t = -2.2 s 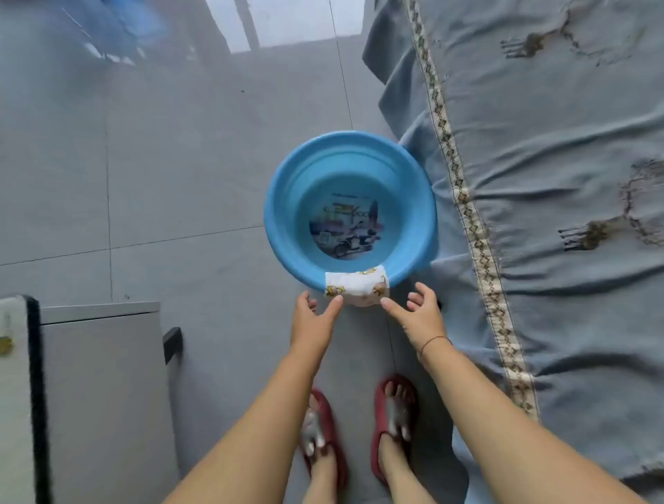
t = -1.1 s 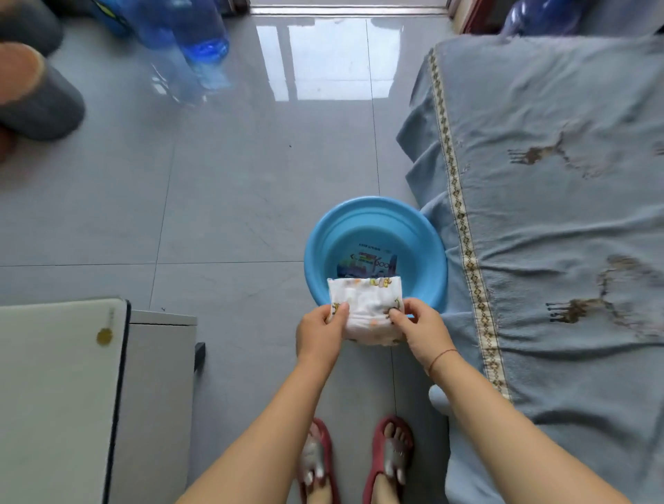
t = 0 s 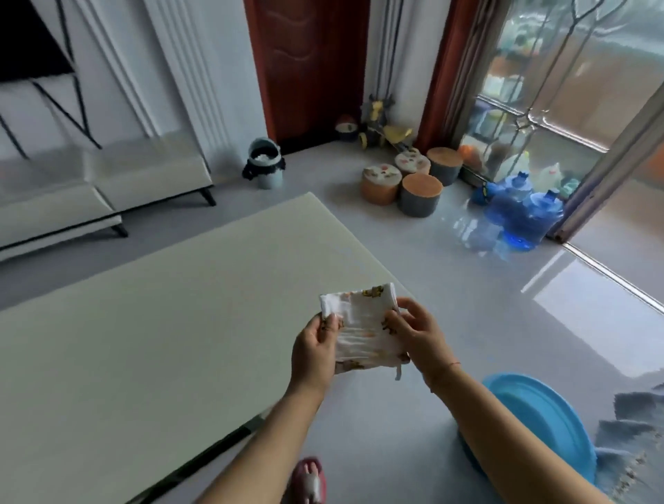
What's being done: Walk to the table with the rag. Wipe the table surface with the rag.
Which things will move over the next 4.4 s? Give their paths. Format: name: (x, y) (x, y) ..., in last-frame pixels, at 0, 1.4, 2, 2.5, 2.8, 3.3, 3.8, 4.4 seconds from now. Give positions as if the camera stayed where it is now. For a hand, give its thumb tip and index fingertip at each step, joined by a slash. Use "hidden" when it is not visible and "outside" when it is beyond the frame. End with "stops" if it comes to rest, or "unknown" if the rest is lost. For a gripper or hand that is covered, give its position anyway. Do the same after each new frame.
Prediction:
white patterned rag: (363, 328) outside outside outside outside outside outside outside
left hand: (333, 314)/(343, 326) outside outside outside outside outside outside outside
right hand: (387, 314)/(382, 310) outside outside outside outside outside outside outside

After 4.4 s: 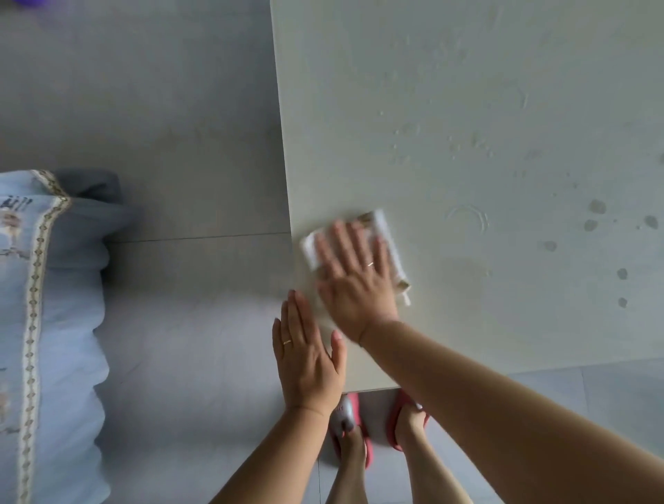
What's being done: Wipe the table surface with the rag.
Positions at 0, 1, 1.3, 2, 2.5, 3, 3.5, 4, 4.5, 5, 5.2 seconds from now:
white patterned rag: (355, 263) (356, 191) (405, 133) (357, 101) (352, 77) (351, 70) (346, 25) outside outside outside outside
left hand: (334, 325)/(300, 300) (306, 209)/(276, 180) (337, 171)/(310, 144) (332, 179)/(307, 149) (332, 184)/(308, 150) (333, 181)/(310, 149) (333, 92)/(304, 68) (333, 94)/(303, 70) (333, 93)/(304, 69) (332, 92)/(302, 68) (332, 88)/(301, 64)
right hand: (322, 272)/(324, 231) (329, 214)/(317, 178) (369, 130)/(385, 95) (331, 121)/(318, 86) (326, 97)/(314, 61) (327, 90)/(314, 51) (322, 46)/(309, 12) (301, 8)/outside outside outside outside

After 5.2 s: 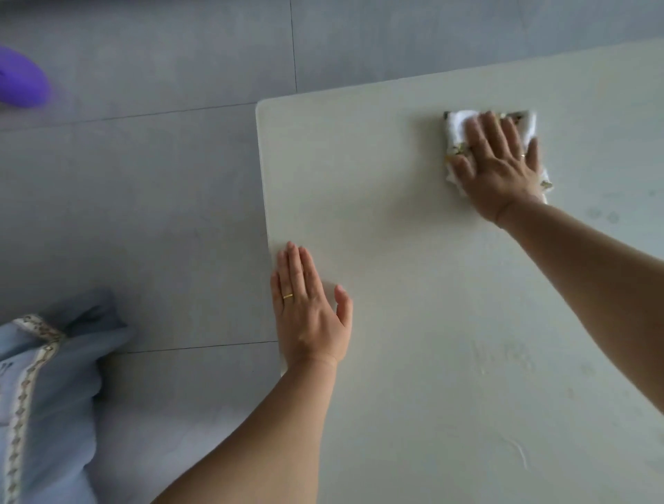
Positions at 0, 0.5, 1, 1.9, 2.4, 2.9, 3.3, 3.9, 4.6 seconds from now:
white patterned rag: (495, 156) (502, 226) (519, 283) (507, 376) (528, 444) outside outside outside outside
left hand: (334, 285)/(298, 251) (333, 287)/(297, 251) (411, 419)/(374, 375) (408, 421)/(372, 373) (402, 427)/(370, 377) outside/(402, 481) outside/(413, 503) outside/(411, 503) outside/(411, 503)
right hand: (455, 156)/(472, 119) (463, 226)/(477, 187) (481, 288)/(489, 244) (477, 396)/(473, 343) (493, 458)/(492, 407) outside/(498, 488) outside outside outside

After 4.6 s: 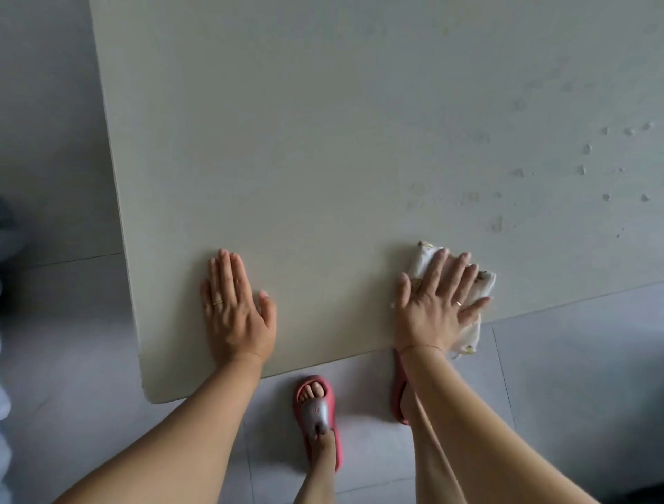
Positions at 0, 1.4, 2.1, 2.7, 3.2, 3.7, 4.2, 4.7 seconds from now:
white patterned rag: (446, 297) (491, 184) (430, 175) (383, 146) (400, 114) (408, 61) (408, 12) outside
left hand: (259, 291)/(231, 259) (354, 206)/(324, 178) (352, 205)/(325, 182) (352, 211)/(324, 184) (344, 138)/(315, 113) (329, 62)/(300, 41) (324, 68)/(300, 43) (327, 71)/(300, 45)
right hand: (405, 274)/(444, 248) (455, 199)/(455, 162) (393, 176)/(408, 141) (360, 166)/(347, 133) (382, 133)/(365, 105) (381, 74)/(372, 45) (379, 13)/outside outside

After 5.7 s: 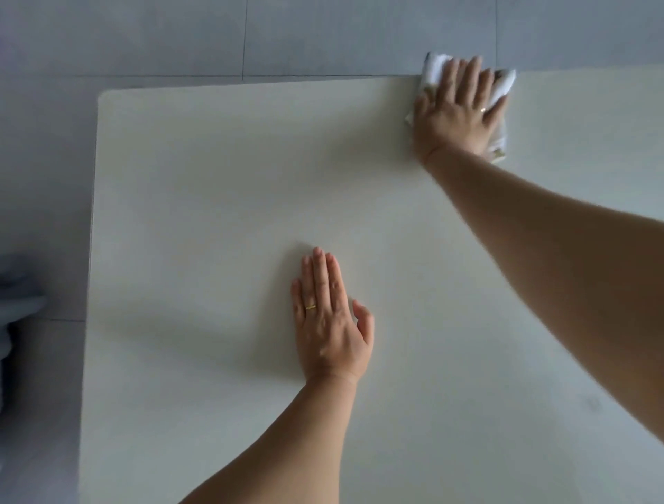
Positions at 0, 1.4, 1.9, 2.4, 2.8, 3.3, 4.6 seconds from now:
white patterned rag: (463, 107) (554, 188) (587, 260) (600, 311) (594, 349) (586, 401) outside
left hand: (349, 302)/(325, 259) (348, 303)/(320, 260) (349, 308)/(315, 272) (457, 395)/(431, 346) (454, 398)/(433, 346) (451, 399)/(435, 348) outside/(449, 477)
right hand: (424, 95)/(456, 62) (515, 184)/(533, 144) (547, 252)/(573, 211) (560, 302)/(584, 261) (550, 353)/(563, 306) (547, 406)/(556, 356) outside

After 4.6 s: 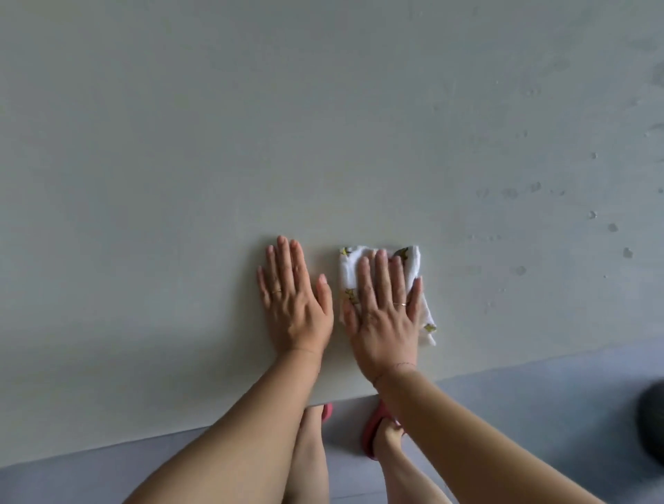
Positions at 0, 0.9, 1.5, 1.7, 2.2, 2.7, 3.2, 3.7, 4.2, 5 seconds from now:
white patterned rag: (384, 293) (468, 335) (439, 353) (494, 346) (491, 322) (500, 331) (491, 324) (469, 315) (449, 272) (520, 131)
left hand: (316, 276)/(291, 245) (314, 279)/(291, 244) (314, 282)/(291, 246) (317, 282)/(291, 247) (424, 289)/(460, 294) (463, 310)/(457, 301) (374, 220)/(349, 188) (368, 221)/(341, 190) stops
right hand: (350, 297)/(369, 258) (436, 337)/(456, 297) (402, 382)/(411, 329) (459, 365)/(465, 317) (545, 325)/(487, 303) (541, 334)/(545, 319) (445, 333)/(453, 288) (427, 330)/(428, 284) (412, 286)/(409, 244) (482, 140)/(487, 104)

